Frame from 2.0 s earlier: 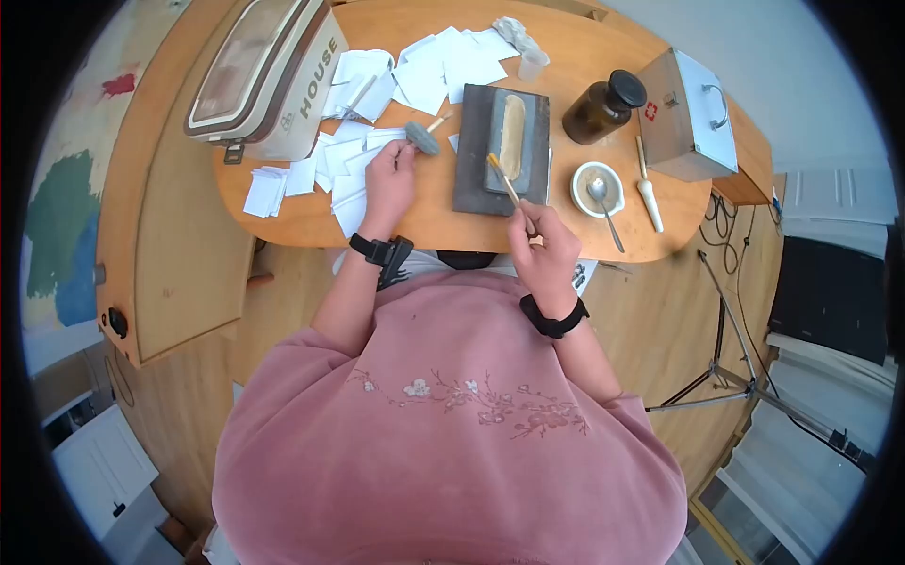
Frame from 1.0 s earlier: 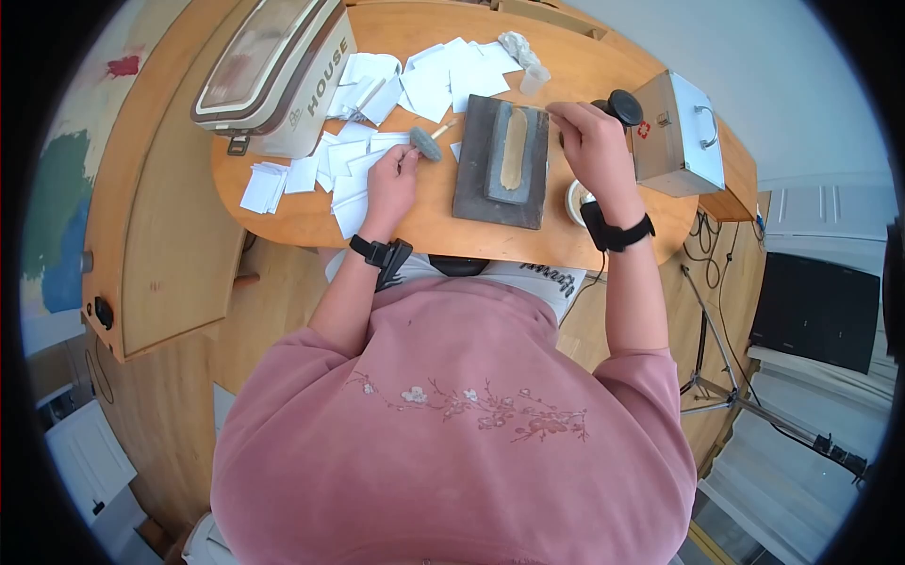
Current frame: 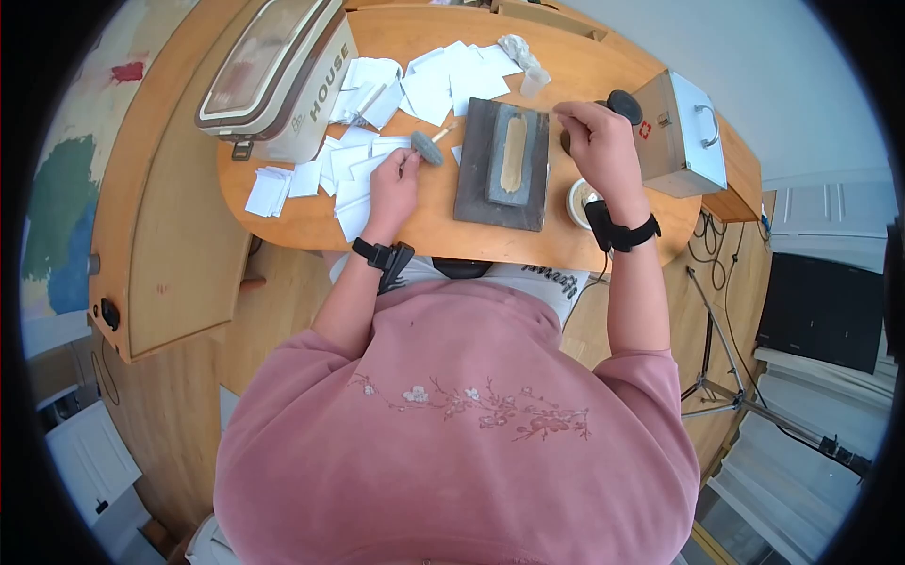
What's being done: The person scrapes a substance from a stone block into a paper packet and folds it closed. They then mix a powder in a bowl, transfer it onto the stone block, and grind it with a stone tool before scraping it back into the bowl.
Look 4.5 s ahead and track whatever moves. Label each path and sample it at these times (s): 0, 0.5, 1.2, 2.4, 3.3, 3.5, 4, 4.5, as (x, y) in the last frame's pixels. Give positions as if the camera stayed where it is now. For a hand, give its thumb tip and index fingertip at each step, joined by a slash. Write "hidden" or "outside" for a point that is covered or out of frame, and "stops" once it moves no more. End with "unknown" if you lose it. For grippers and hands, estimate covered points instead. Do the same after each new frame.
small wooden-handled brush: (557, 116) (548, 130) (577, 155) (530, 169) (556, 210) (550, 207) stops
stone grinding wheel with wooden axle: (427, 147) (427, 148) (426, 144) (434, 127) stops
small white folded paper: (352, 220) (352, 220) (352, 220) (352, 220) (352, 220) (352, 220) (365, 206) (391, 189)
left hand: (416, 157)/(419, 159) (415, 156)/(418, 159) (417, 152)/(424, 160) (417, 124)/(409, 123) (369, 181)/(361, 177) (375, 187)/(365, 183) (386, 216)/(367, 225) (411, 201)/(397, 201)
right hand: (564, 116)/(558, 108) (561, 134)/(559, 129) (585, 177)/(586, 168) (536, 181)/(535, 172) (577, 224)/(575, 214) (565, 221)/(561, 212) (568, 215)/(560, 207) (553, 242)/(556, 220)

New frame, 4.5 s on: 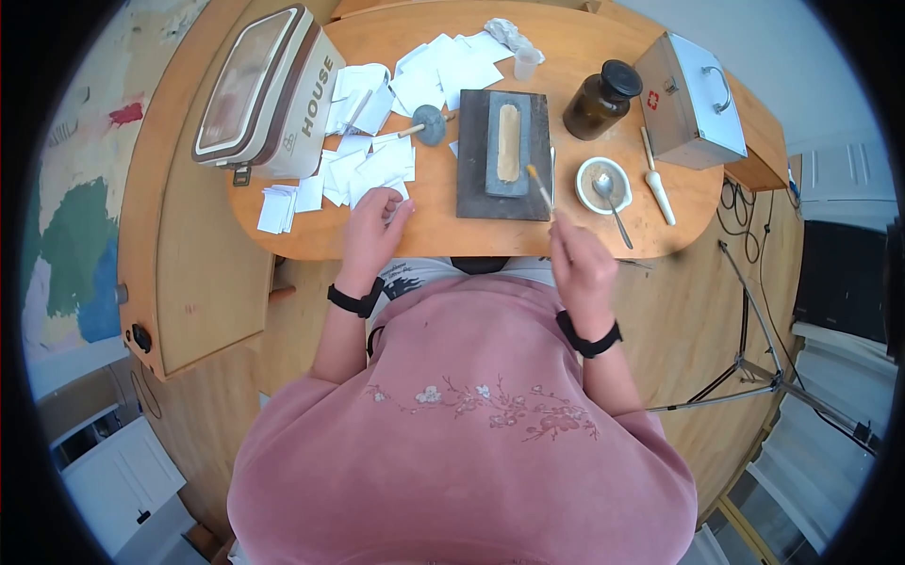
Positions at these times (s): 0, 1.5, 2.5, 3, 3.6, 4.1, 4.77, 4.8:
small wooden-handled brush: (547, 201) (547, 188) (559, 177) (553, 201) (549, 215) (550, 213) (640, 186) (639, 184)
left hand: (411, 204)/(398, 205) (397, 209)/(371, 190) (404, 214)/(404, 194) (398, 205)/(399, 189) (410, 203)/(402, 185) (409, 204)/(400, 186) (390, 204)/(395, 186) (389, 204)/(395, 186)
right hand: (559, 232)/(558, 209) (552, 213)/(554, 196) (569, 207)/(569, 190) (562, 225)/(565, 210) (559, 237)/(561, 224) (564, 230)/(566, 217) (644, 201)/(645, 185) (642, 199)/(643, 182)

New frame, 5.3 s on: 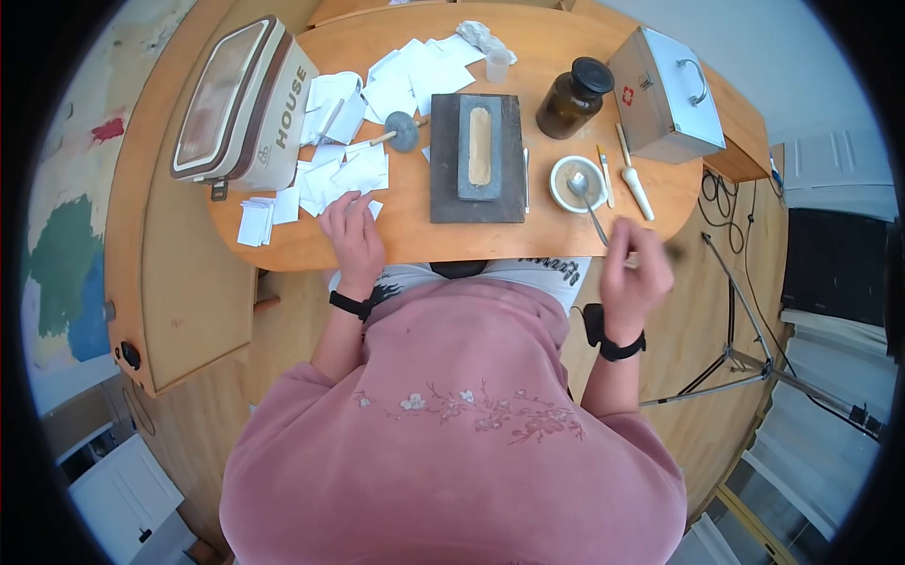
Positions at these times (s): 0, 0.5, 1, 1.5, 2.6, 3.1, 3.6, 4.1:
thin metal scraper: (526, 179) (526, 179) (527, 195) (532, 217) (543, 212) (475, 161) (478, 149) (486, 144)
right hand: (619, 222)/(624, 222) (532, 230)/(526, 205) (535, 234)/(535, 230) (532, 267)/(538, 256) (554, 205)/(561, 211) (485, 132)/(503, 148) (487, 113)/(501, 135) (493, 112)/(508, 133)

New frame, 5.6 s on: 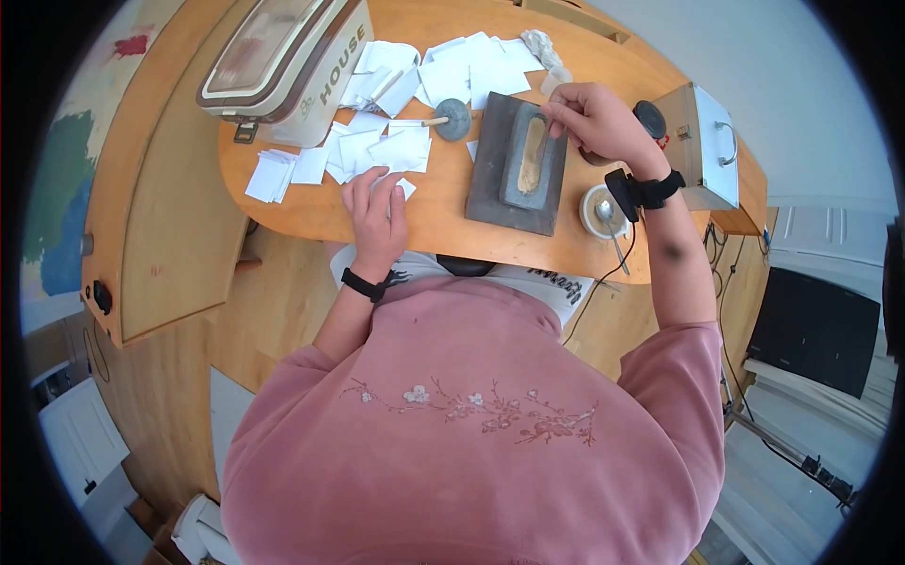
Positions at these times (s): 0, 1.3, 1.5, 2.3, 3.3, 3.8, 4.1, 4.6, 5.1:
thin metal scraper: (543, 138) (540, 157) (538, 155) (547, 129) (556, 131) (549, 135) (550, 125) (548, 129) (555, 123)
right hand: (543, 106)/(558, 127) (540, 131)/(554, 147) (542, 122)/(555, 138) (554, 105)/(562, 122) (567, 145)/(562, 132) (559, 152)/(555, 141) (561, 134)/(557, 124) (554, 135)/(553, 126) (565, 133)/(563, 123)

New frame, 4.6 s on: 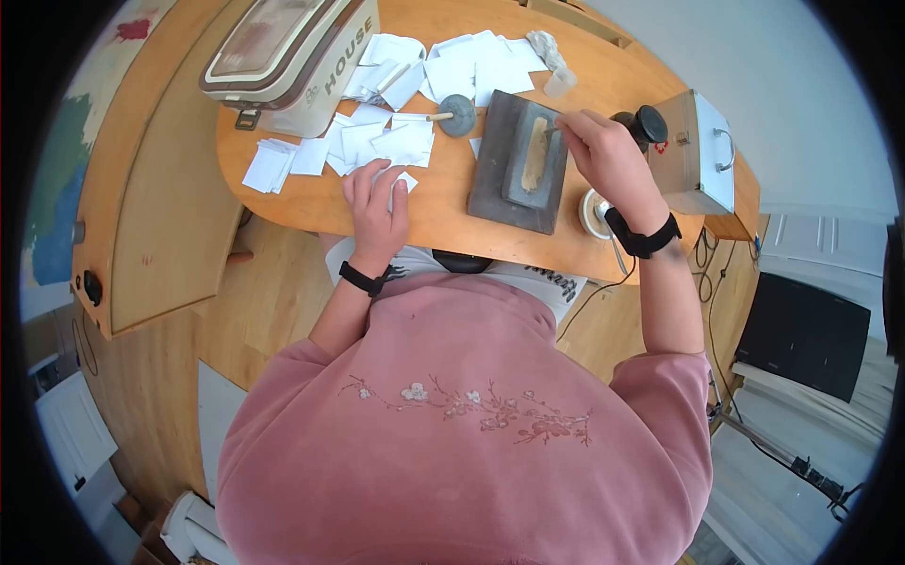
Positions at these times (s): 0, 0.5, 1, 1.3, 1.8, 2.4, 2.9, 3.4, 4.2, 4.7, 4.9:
thin metal scraper: (556, 129) (562, 123) (555, 139) (551, 144) (568, 128) (568, 127) (567, 123) (565, 130) (549, 146) (549, 145) (545, 159)
right hand: (562, 135)/(560, 126) (571, 133)/(570, 123) (570, 167)/(564, 148) (567, 172)/(558, 151) (578, 146)/(576, 129) (578, 147)/(576, 132) (579, 141)/(577, 125) (574, 152)/(571, 136) (560, 173)/(551, 153) (563, 175)/(556, 155) (561, 189)/(549, 168)

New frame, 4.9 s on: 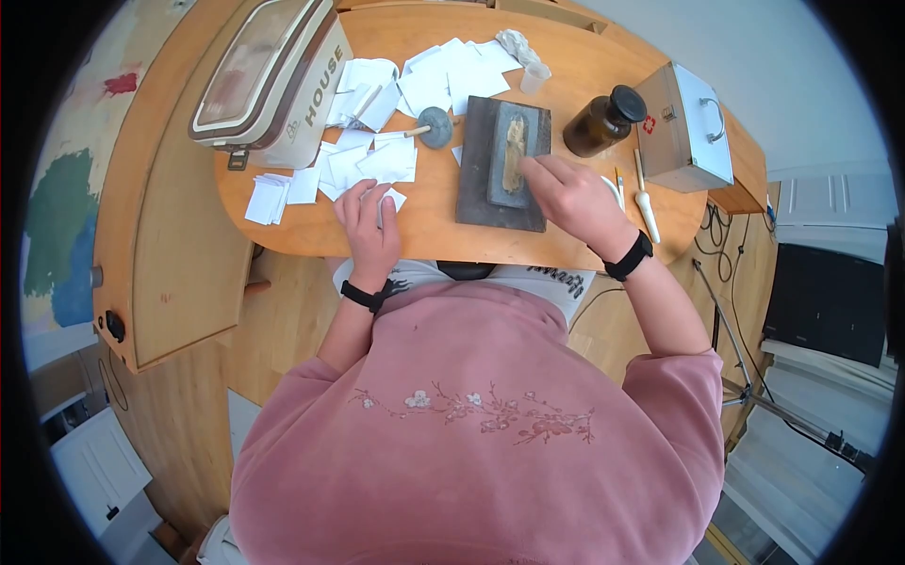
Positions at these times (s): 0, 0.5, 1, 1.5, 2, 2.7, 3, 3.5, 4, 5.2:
thin metal scraper: (520, 157) (519, 168) (522, 173) (519, 185) (521, 188) (534, 199) (525, 209) (524, 201) (529, 183) (533, 197)
right hand: (541, 184)/(525, 165) (543, 197)/(524, 176) (540, 207)/(529, 186) (540, 223)/(523, 198) (541, 227)/(523, 201) (549, 229)/(542, 207) (541, 237)/(535, 218) (539, 221)/(532, 207) (541, 206)/(537, 190) (554, 211)/(545, 200)

